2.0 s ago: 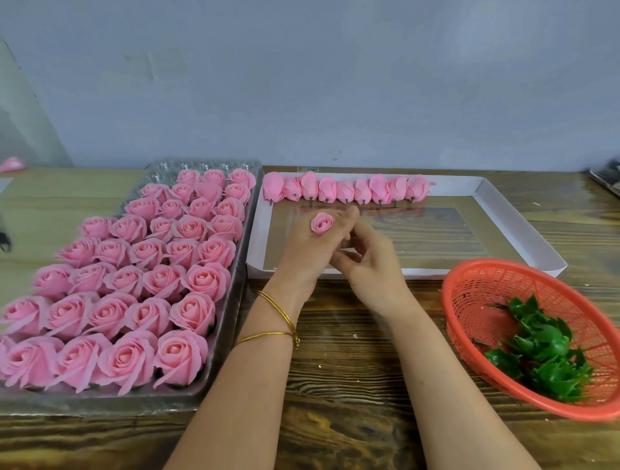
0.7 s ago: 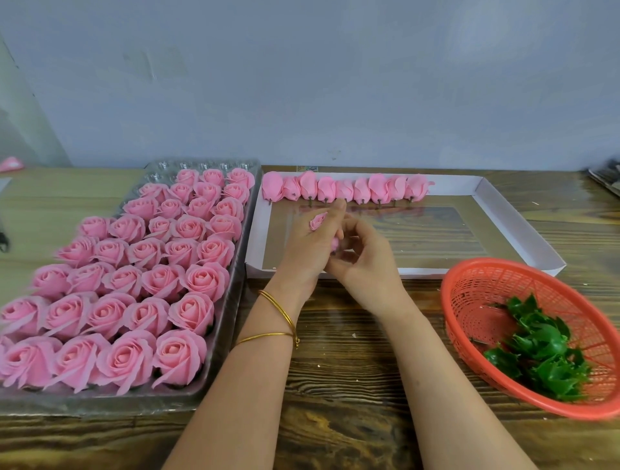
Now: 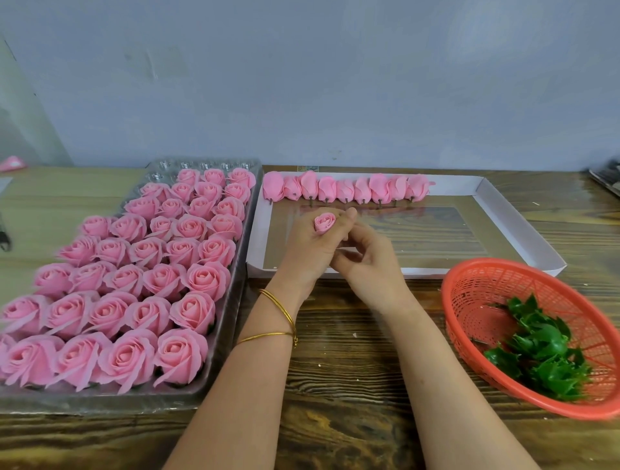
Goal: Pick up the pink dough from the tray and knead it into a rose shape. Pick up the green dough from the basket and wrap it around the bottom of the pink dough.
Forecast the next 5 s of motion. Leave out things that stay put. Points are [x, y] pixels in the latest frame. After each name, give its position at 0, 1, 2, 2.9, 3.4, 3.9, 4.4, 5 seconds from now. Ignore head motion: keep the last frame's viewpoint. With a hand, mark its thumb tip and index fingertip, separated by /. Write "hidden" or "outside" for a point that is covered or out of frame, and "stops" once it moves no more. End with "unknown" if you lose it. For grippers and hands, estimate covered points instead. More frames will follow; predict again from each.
pink rose head: [325, 223] [336, 233] [316, 219] [320, 219] [329, 224] [338, 231] [325, 224] [318, 222]
left hand: [354, 213]/[360, 221] [365, 222]/[365, 242] [351, 204]/[353, 222] [352, 205]/[358, 218] [353, 207]/[349, 238] [364, 221]/[355, 248] [346, 208]/[334, 240] [339, 206]/[326, 237]
right hand: [328, 253]/[316, 226] [331, 229]/[341, 225] [325, 247]/[319, 229] [328, 246]/[316, 217] [343, 215]/[341, 225] [332, 226]/[339, 224] [404, 219]/[397, 215] [497, 283]/[502, 282]

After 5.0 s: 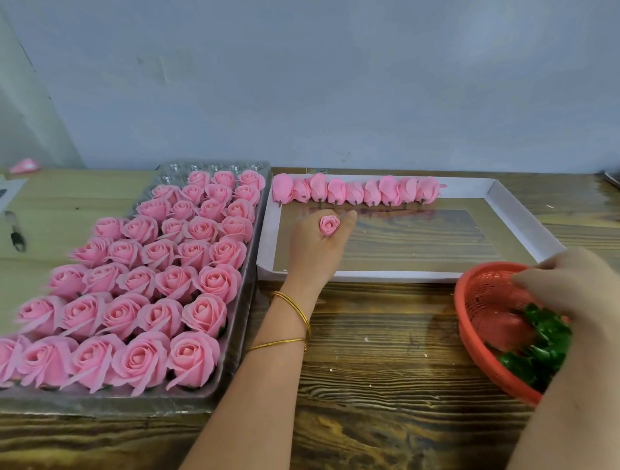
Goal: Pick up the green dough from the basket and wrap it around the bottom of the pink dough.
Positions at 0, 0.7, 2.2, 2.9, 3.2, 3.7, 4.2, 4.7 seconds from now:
pink rose head: [329, 225] [329, 226] [329, 226] [312, 220] [314, 225] [324, 227] [328, 229] [330, 230]
green leafy calyx: hidden hidden [523, 216] [365, 226] [359, 236] [344, 243] stops
left hand: [350, 208]/[337, 240] [350, 210]/[337, 240] [350, 210]/[337, 241] [331, 194]/[347, 229] [314, 193]/[328, 211] [319, 192]/[349, 210] [329, 194]/[357, 214] [332, 195]/[358, 217]
right hand: [513, 288]/[518, 287] [503, 312]/[512, 311] [495, 204]/[521, 200] [370, 216]/[363, 208] [364, 234]/[356, 222] [348, 248]/[341, 229] [336, 252]/[341, 228] [344, 244]/[337, 228]

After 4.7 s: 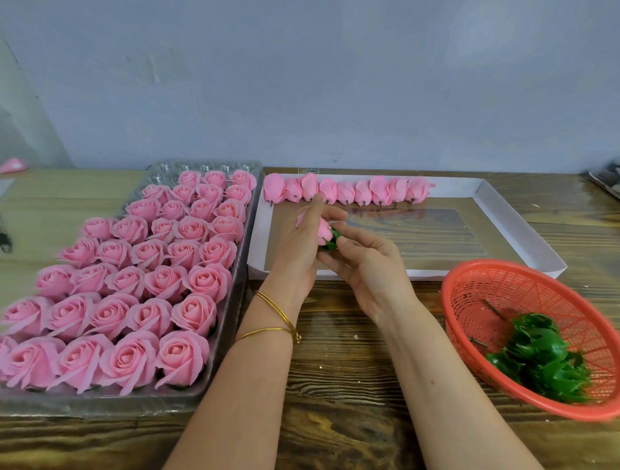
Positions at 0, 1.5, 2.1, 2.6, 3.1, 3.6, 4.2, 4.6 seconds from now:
pink rose head: [320, 229] [325, 233] [329, 235] [330, 236] [331, 237] [333, 220] [328, 221] [332, 226]
green leafy calyx: [331, 240] [332, 237] [339, 239] [340, 237] [341, 246] [347, 231] hidden hidden
left hand: [321, 195]/[347, 216] [331, 196]/[354, 202] [342, 199]/[363, 214] [340, 199]/[359, 226] [351, 210]/[370, 213] [374, 235]/[363, 229] [363, 217]/[357, 228] [359, 218]/[350, 235]
right hand: [334, 243]/[327, 227] [328, 247]/[326, 226] [326, 250]/[327, 228] [330, 250]/[322, 232] [328, 260]/[322, 238] [335, 250]/[350, 224] [329, 252]/[342, 224] [358, 216]/[357, 214]

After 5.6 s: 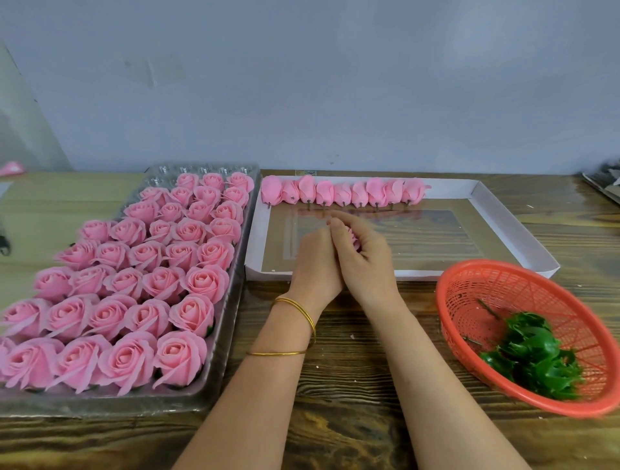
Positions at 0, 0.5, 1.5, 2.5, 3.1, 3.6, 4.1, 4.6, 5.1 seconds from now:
pink rose head: [352, 238] [343, 234] [348, 253] [350, 247] [345, 245] [343, 237] [333, 234] [343, 231] [338, 230]
left hand: [352, 232]/[352, 243] [350, 232]/[353, 246] [376, 273]/[385, 244] [372, 276]/[373, 263] [363, 277]/[364, 259] [365, 251]/[371, 240] [343, 231]/[344, 247] [346, 226]/[347, 243] [339, 229]/[346, 247]
right hand: [334, 222]/[326, 211] [324, 226]/[315, 226] [331, 228]/[327, 225] [347, 225]/[342, 224] [349, 208]/[307, 223] [363, 207]/[333, 219] [336, 219]/[342, 254] [324, 223]/[334, 250] [314, 236]/[308, 233]

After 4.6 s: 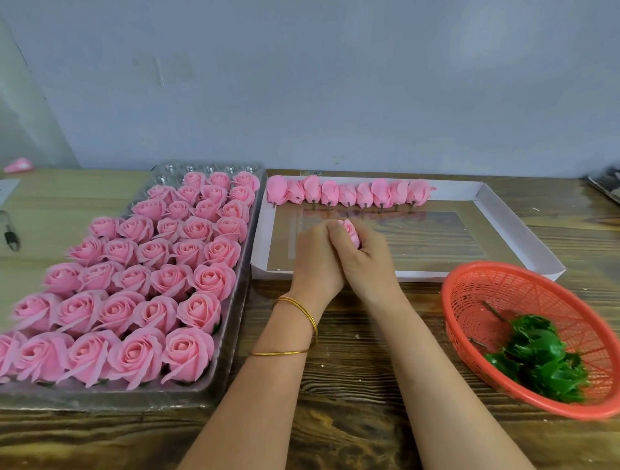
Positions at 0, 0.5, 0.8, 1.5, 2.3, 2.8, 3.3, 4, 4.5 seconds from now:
pink rose head: [349, 232] [345, 230] [345, 233] [352, 231] [352, 236] [346, 236] [348, 240] [337, 231] [311, 218]
left hand: [352, 226]/[353, 243] [345, 229]/[352, 248] [365, 235]/[364, 237] [351, 232]/[354, 248] [358, 231]/[362, 236] [355, 235]/[361, 247] [376, 265]/[377, 244] [361, 258]/[364, 241] [345, 226]/[344, 224]
right hand: [331, 223]/[340, 250] [320, 236]/[314, 233] [352, 210]/[344, 201] [334, 225]/[324, 238] [325, 225]/[318, 212] [320, 229]/[318, 218] [354, 210]/[334, 219] [359, 196]/[311, 210] [357, 205]/[320, 209]

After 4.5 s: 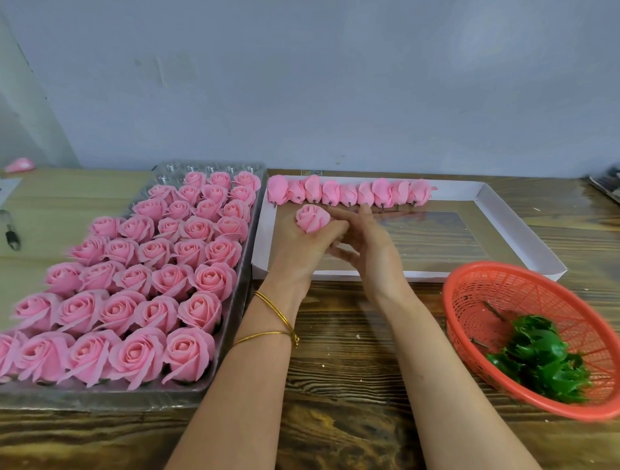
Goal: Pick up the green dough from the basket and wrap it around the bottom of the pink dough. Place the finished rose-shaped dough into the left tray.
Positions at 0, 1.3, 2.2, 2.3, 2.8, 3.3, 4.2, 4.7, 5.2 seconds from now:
pink rose head: [312, 218] [325, 221] [330, 230] [331, 230] [332, 231] hidden hidden hidden hidden
left hand: [347, 226]/[345, 223] [368, 226]/[360, 216] [353, 217]/[354, 209] [351, 218]/[354, 216] [346, 224]/[349, 217] [326, 182]/[327, 185] [137, 181]/[134, 189] [126, 206]/[121, 216] [129, 211]/[130, 213]
right hand: [358, 205]/[322, 209] [328, 244]/[314, 226] [337, 248]/[326, 225] [337, 248]/[326, 226] [333, 246]/[343, 219] [334, 241]/[349, 210] [332, 243]/[347, 211] [331, 242]/[343, 213] [330, 245]/[337, 221]

